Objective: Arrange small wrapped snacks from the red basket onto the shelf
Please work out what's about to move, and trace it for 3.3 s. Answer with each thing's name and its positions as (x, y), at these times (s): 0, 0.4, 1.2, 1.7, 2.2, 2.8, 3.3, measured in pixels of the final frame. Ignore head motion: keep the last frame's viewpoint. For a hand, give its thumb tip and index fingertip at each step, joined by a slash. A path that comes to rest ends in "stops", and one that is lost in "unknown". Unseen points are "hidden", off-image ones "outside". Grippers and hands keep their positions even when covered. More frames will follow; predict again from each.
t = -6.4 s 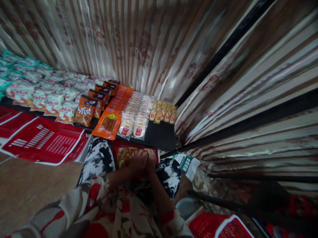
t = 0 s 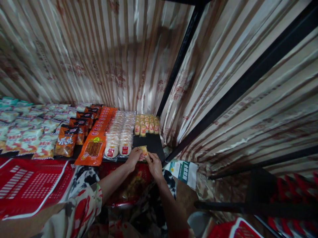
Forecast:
small yellow wrapped snack: (144, 151) (147, 144) (151, 137) (151, 133) (150, 131) stops
left hand: (143, 151)/(143, 152) (146, 149)/(147, 146) (151, 144)/(153, 141) (151, 142)/(153, 137) (150, 140)/(149, 135) (147, 139)/(146, 134) (146, 140)/(146, 134)
right hand: (147, 156)/(146, 152) (150, 149)/(149, 147) (153, 141)/(153, 140) (153, 136)/(153, 135) (151, 134)/(152, 132) stops

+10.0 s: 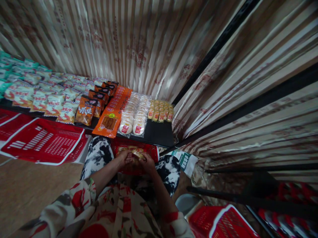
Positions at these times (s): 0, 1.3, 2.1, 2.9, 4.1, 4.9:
small yellow wrapped snack: (138, 155) (142, 154) (149, 145) (158, 136) (170, 124) (170, 119)
left hand: (132, 151)/(132, 153) (138, 155)/(137, 152) (149, 151)/(145, 150) (153, 140)/(155, 138) (169, 131)/(171, 129) (170, 127)/(171, 124)
right hand: (140, 159)/(139, 154) (146, 153)/(147, 150) (148, 148)/(149, 144) (159, 140)/(159, 136) unknown

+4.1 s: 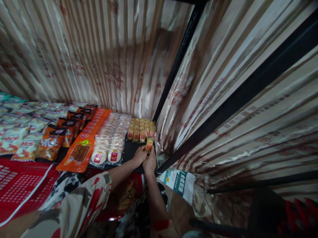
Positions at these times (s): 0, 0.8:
small yellow wrapped snack: (149, 144) (150, 138)

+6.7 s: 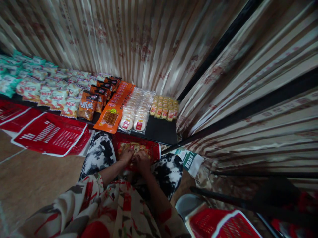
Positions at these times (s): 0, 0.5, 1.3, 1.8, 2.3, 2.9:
right hand: (137, 156)/(135, 158) (140, 159)/(137, 161) (145, 156)/(144, 154) (144, 153)/(143, 151) (143, 156)/(139, 151) (140, 155)/(140, 152)

